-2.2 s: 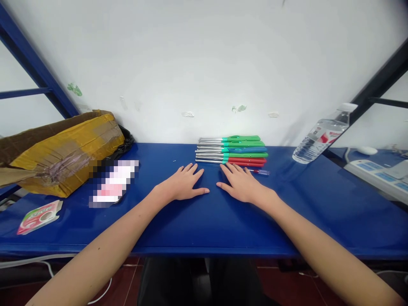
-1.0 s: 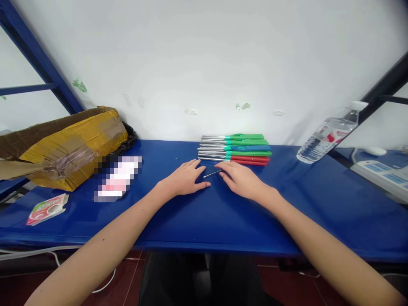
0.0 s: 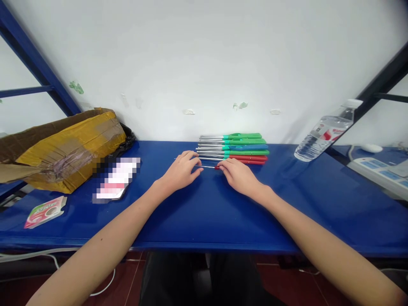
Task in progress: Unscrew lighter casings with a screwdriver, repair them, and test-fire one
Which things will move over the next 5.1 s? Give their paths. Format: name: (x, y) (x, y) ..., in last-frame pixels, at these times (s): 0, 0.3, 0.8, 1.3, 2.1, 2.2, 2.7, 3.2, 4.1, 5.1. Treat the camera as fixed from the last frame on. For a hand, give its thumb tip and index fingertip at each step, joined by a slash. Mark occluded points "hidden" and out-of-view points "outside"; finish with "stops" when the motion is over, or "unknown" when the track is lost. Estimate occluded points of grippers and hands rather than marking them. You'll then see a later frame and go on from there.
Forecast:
small screwdriver with purple and red handle: (217, 167) (216, 171) (215, 166) (213, 169) (211, 173) (208, 176) (194, 165) (182, 155) (173, 154) (168, 160)
tiny silver screw: (175, 158) (175, 158) (175, 158) (175, 158) (175, 158) (175, 158) hidden hidden hidden (209, 160)
left hand: (201, 168)/(201, 168) (203, 172)/(204, 174) (204, 169)/(203, 169) (205, 171)/(204, 172) (208, 179)/(210, 174) (206, 179)/(208, 175) (194, 171)/(191, 164) (177, 160)/(182, 158) (176, 159)/(174, 157) (206, 161)/(206, 163)
right hand: (222, 167)/(218, 169) (221, 168)/(215, 170) (216, 170)/(216, 167) (215, 173)/(213, 168) (211, 184)/(210, 175) (210, 190)/(208, 176) (210, 191)/(207, 175) (210, 191)/(206, 175) (210, 191)/(207, 175) (213, 176)/(208, 162)

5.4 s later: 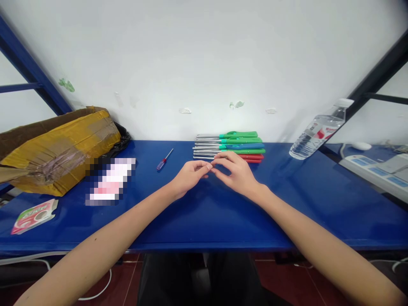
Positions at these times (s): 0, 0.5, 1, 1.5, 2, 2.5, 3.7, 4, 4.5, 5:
blue long-neck lighter: (229, 146) (229, 146) (229, 146) (230, 146) (227, 146) (200, 162) (192, 164) (193, 164) (191, 176) (191, 174)
tiny silver screw: (211, 166) (212, 166) (215, 172) (218, 179) (218, 179) hidden hidden hidden hidden hidden
left hand: (216, 166)/(215, 170) (212, 164)/(214, 169) (199, 160)/(201, 157) (198, 169)/(200, 161) (200, 167)/(201, 162) (206, 166)/(204, 152) (195, 157)/(195, 160) (196, 158)/(196, 160) (201, 168)/(196, 171) (200, 168)/(197, 161)
right hand: (214, 169)/(210, 166) (214, 168)/(212, 168) (215, 171)/(216, 173) (238, 147)/(233, 143) (241, 148)/(238, 144) (222, 162)/(211, 157) (220, 180)/(222, 178) (223, 178)/(225, 181) (228, 171)/(229, 175) (226, 166)/(222, 169)

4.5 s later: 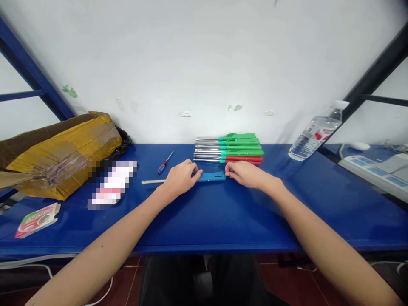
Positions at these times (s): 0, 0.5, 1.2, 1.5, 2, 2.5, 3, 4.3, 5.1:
small screwdriver with purple and red handle: (165, 163) (165, 163) (170, 156) (172, 156) (174, 158) (208, 163) (206, 156) (236, 157) (231, 156)
left hand: (201, 170)/(196, 173) (201, 170)/(198, 163) (177, 161)/(171, 158) (172, 160)/(169, 157) (170, 158)/(173, 154) (200, 167)/(206, 164) (200, 147)/(197, 152) (211, 180)/(217, 177) (204, 178)/(217, 174)
right hand: (228, 173)/(229, 176) (226, 168)/(222, 171) (225, 170)/(220, 173) (225, 170)/(221, 173) (225, 172)/(222, 175) (224, 173)/(222, 177) (218, 172)/(214, 150) (247, 131)/(241, 136) (231, 131)/(228, 142)

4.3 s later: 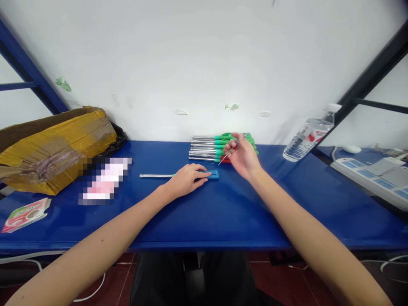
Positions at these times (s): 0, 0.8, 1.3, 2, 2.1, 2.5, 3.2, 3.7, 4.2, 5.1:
small screwdriver with purple and red handle: (226, 156) (221, 155) (221, 153) stops
left hand: (205, 179)/(212, 176) (199, 177)/(212, 173) (200, 178)/(213, 174) (200, 178)/(212, 173) (204, 179)/(212, 174) (211, 180)/(213, 174) (210, 178)/(214, 173) (213, 184)/(217, 173) (203, 174)/(205, 167) (206, 178)/(207, 167)
right hand: (241, 131)/(235, 136) (226, 130)/(223, 142) (232, 127)/(222, 144) (227, 128)/(222, 146) (226, 129)/(221, 145) (219, 132)/(217, 151) (217, 138)/(215, 142) (219, 138)/(219, 141) (227, 137)/(221, 143) (222, 137)/(219, 144)

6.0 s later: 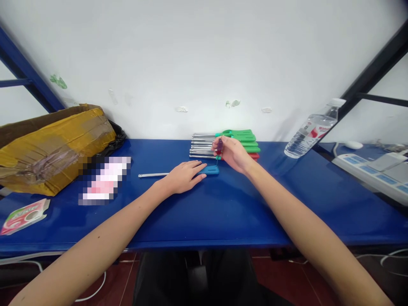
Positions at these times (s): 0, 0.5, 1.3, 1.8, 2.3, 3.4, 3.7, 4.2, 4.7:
right hand: (221, 136)/(216, 144) (226, 133)/(226, 139) (220, 138)/(221, 142) (220, 140)/(218, 142) (220, 140)/(221, 138) (226, 133)/(224, 138) (230, 127)/(226, 140) (221, 135)/(226, 141) (224, 129)/(219, 141)

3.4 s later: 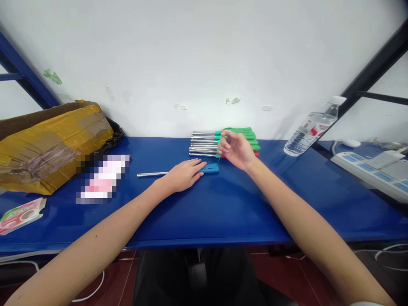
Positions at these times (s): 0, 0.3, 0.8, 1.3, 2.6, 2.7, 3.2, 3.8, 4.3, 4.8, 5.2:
right hand: (227, 131)/(224, 136) (230, 125)/(226, 138) (222, 133)/(226, 139) (224, 126)/(219, 139) (224, 133)/(221, 135) (221, 134)/(218, 137) (221, 127)/(214, 139) (231, 132)/(225, 136) (225, 134)/(221, 138) stops

